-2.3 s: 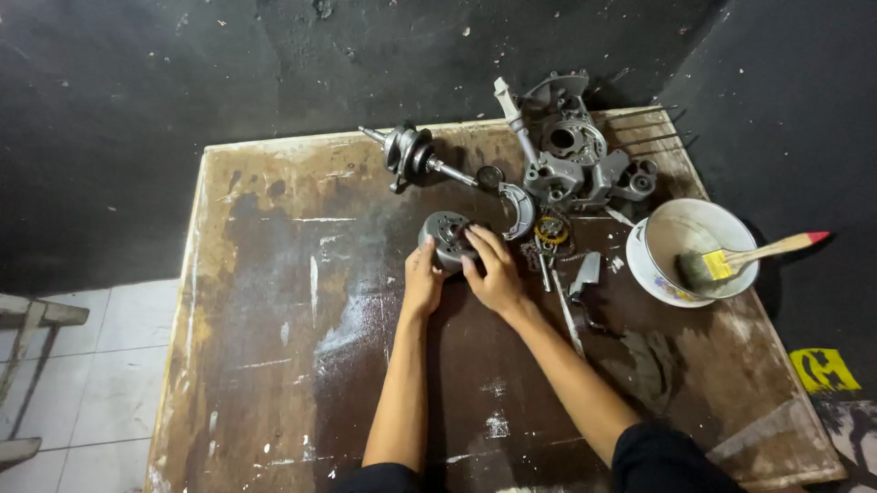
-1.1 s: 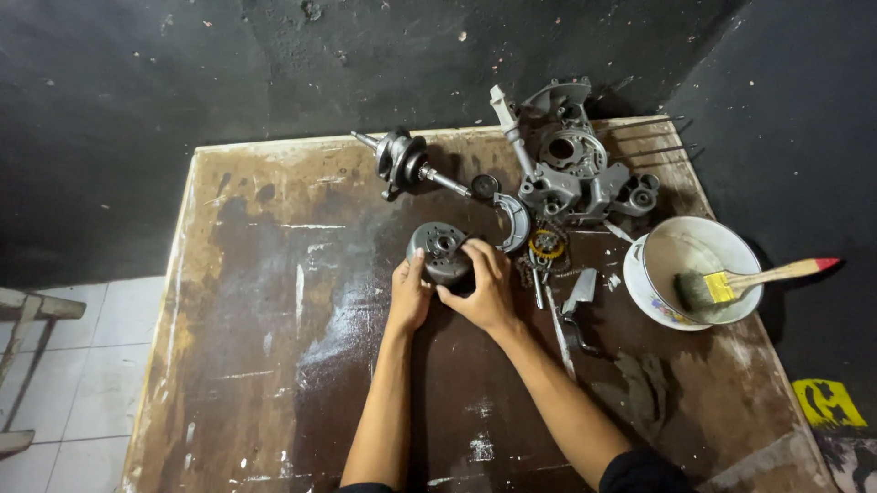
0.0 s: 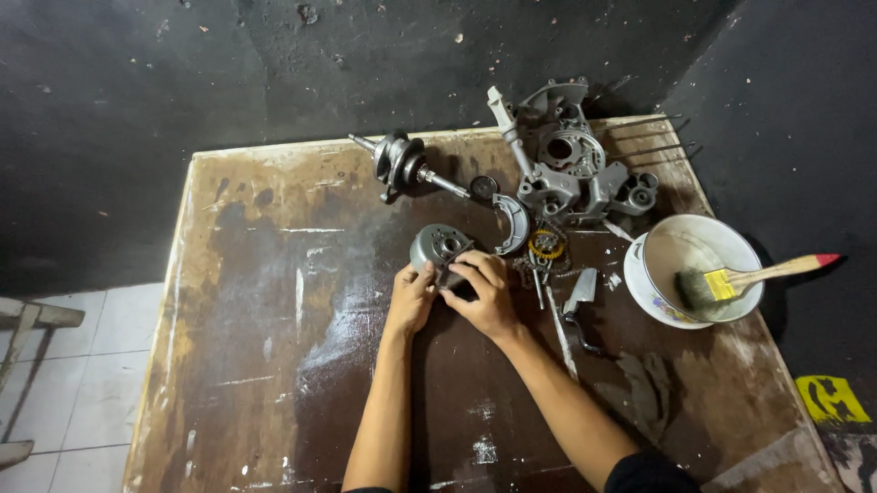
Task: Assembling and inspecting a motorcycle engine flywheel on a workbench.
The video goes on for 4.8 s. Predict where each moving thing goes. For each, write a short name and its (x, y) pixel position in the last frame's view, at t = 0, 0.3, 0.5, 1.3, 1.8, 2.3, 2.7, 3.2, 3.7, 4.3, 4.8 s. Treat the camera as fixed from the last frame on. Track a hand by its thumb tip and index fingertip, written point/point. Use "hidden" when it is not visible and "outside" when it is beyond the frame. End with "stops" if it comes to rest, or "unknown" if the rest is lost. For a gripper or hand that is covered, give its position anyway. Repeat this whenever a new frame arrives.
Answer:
small dark sandpaper piece: (451, 271) (451, 269) (461, 258) (460, 257) (447, 274) (466, 261) (454, 265) (454, 261) (446, 276) (459, 260) (444, 273)
left hand: (429, 262)/(441, 261) (438, 264)/(443, 270) (438, 265)/(444, 267) (417, 255)/(438, 259) stops
right hand: (445, 293)/(454, 268) (450, 287)/(457, 263) (452, 290)/(469, 250) (445, 290)/(458, 261) (440, 298)/(455, 268) (450, 278)/(467, 254) (449, 285)/(462, 262) (445, 288)/(456, 265) (444, 288)/(457, 263) (455, 274)/(469, 251) (440, 294)/(451, 269)

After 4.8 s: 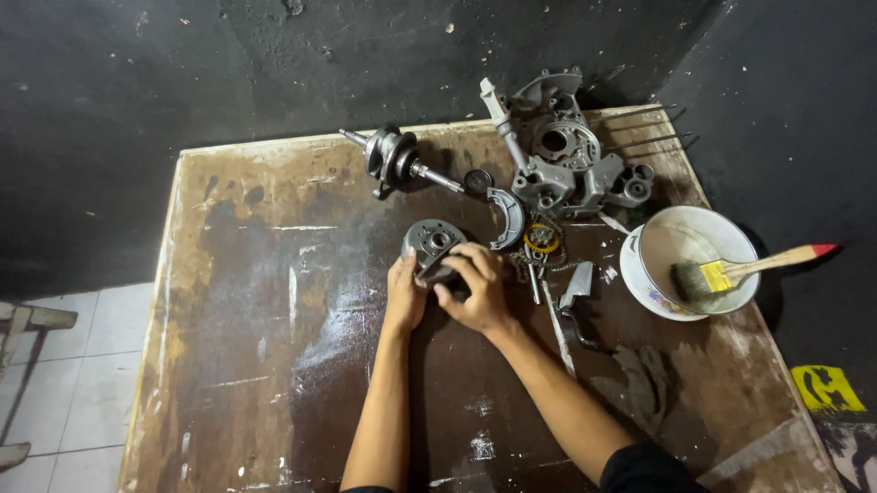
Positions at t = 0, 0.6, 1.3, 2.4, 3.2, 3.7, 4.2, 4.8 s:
small dark sandpaper piece: (437, 270) (434, 272) (435, 272) (453, 257) (441, 269) (443, 273) (452, 258) (444, 273)
right hand: (434, 291)/(445, 266) (439, 285)/(448, 268) (431, 293)/(441, 263) (450, 271)/(461, 248) (436, 291)/(446, 266) (440, 286)/(453, 262) (437, 287)/(451, 253) (432, 288)/(445, 263)

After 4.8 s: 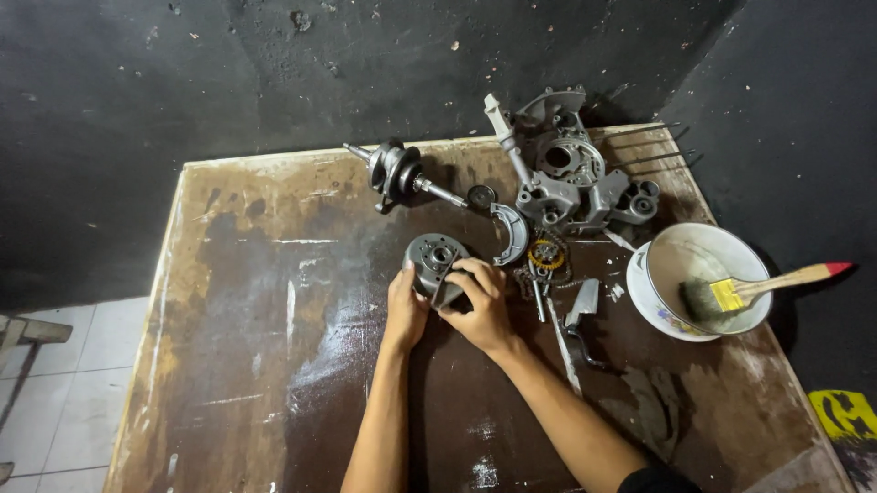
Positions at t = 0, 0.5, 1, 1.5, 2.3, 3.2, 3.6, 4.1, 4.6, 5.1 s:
small dark sandpaper piece: (447, 289) (455, 267) (438, 288) (454, 275) (451, 276) (436, 290) (435, 284) (438, 282) (452, 270) (448, 276)
right hand: (434, 303)/(448, 279) (441, 299)/(462, 261) (437, 308)/(445, 279) (444, 298)/(464, 264) (435, 306)/(451, 269) (440, 299)/(445, 284) (438, 302)/(441, 281) (444, 288)/(452, 266) (444, 292)/(452, 273) (444, 289)/(455, 265)

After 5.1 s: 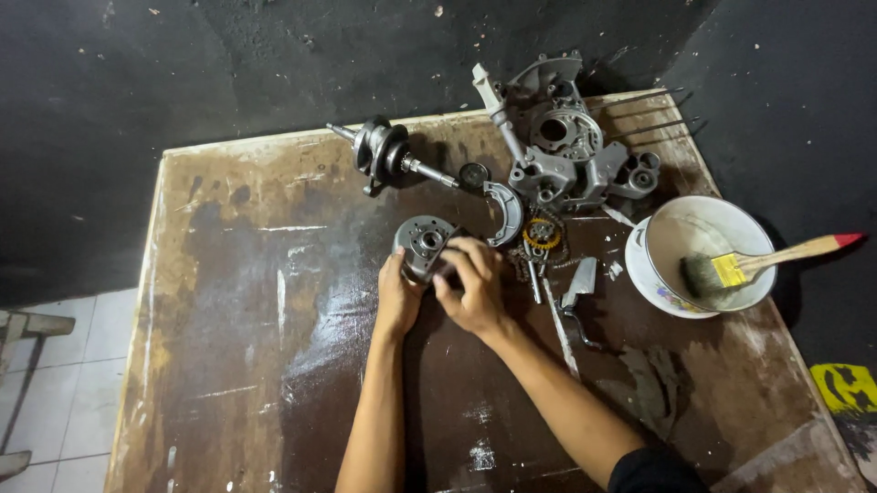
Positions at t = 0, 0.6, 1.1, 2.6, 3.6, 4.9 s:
small dark sandpaper piece: (443, 260) (447, 255) (431, 274) (430, 274) (433, 268) (437, 262)
right hand: (438, 274)/(449, 249) (439, 274)/(455, 246) (428, 291)/(435, 269) (435, 277)/(442, 261) stops

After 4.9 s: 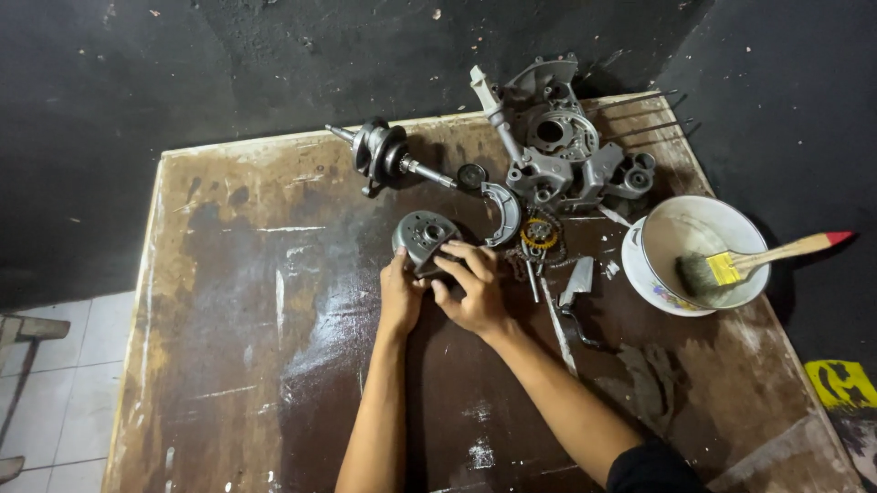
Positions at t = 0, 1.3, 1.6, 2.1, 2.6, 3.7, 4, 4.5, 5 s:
round grey metal flywheel: (426, 241) (423, 245) (422, 244) (422, 250) (430, 251) (443, 255) (437, 259) (447, 253) (444, 252)
small dark sandpaper piece: (434, 262) (440, 256) (446, 255) (459, 265) (440, 253) (467, 250) (476, 243) (490, 235) (491, 243)
left hand: (399, 250)/(425, 261) (405, 258)/(419, 255) (416, 262)/(420, 253) (414, 265)/(400, 245) (427, 279)/(411, 242) (448, 285)/(421, 243) (403, 263)/(417, 250) (431, 285)/(427, 255) (418, 269)/(427, 257)
right hand: (437, 278)/(441, 257) (437, 279)/(442, 257) (440, 276)/(446, 258) (448, 272)/(461, 244) (437, 291)/(443, 256) (452, 268)/(472, 243) (473, 257)/(481, 251) (477, 257)/(472, 256) (472, 259)/(483, 259)

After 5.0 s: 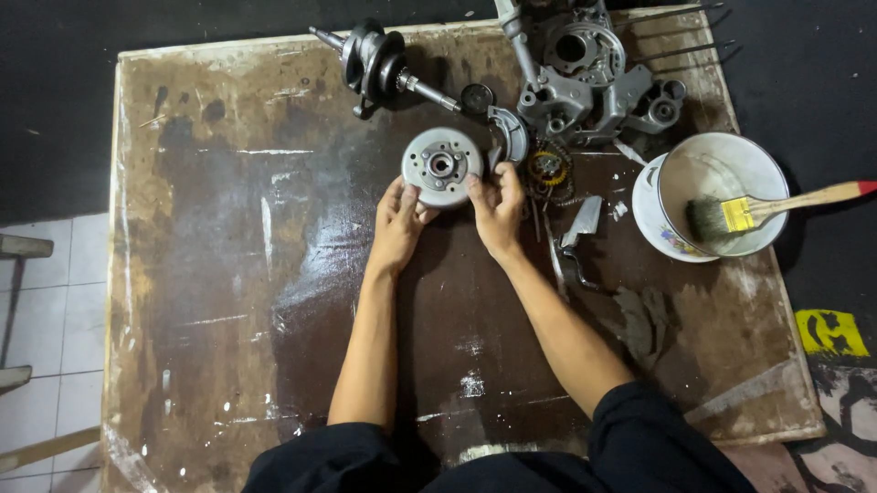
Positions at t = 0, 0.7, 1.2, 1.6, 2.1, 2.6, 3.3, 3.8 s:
small dark sandpaper piece: (495, 159) (490, 163) (486, 167) (491, 166) (451, 181) (438, 194) (449, 177) (450, 173)
left hand: (412, 185)/(423, 171) (413, 184)/(411, 163) (436, 196)/(424, 167) (408, 180)/(407, 162) (396, 177)/(412, 170) (390, 173)/(410, 170) (391, 173)/(410, 169) (403, 176)/(410, 171)
right hand: (472, 176)/(484, 176) (495, 170)/(496, 161) (482, 176)/(485, 164) (497, 173)/(504, 161) (438, 203)/(449, 183) (436, 205)/(440, 188) (445, 192)/(451, 177) (440, 198)/(447, 179)

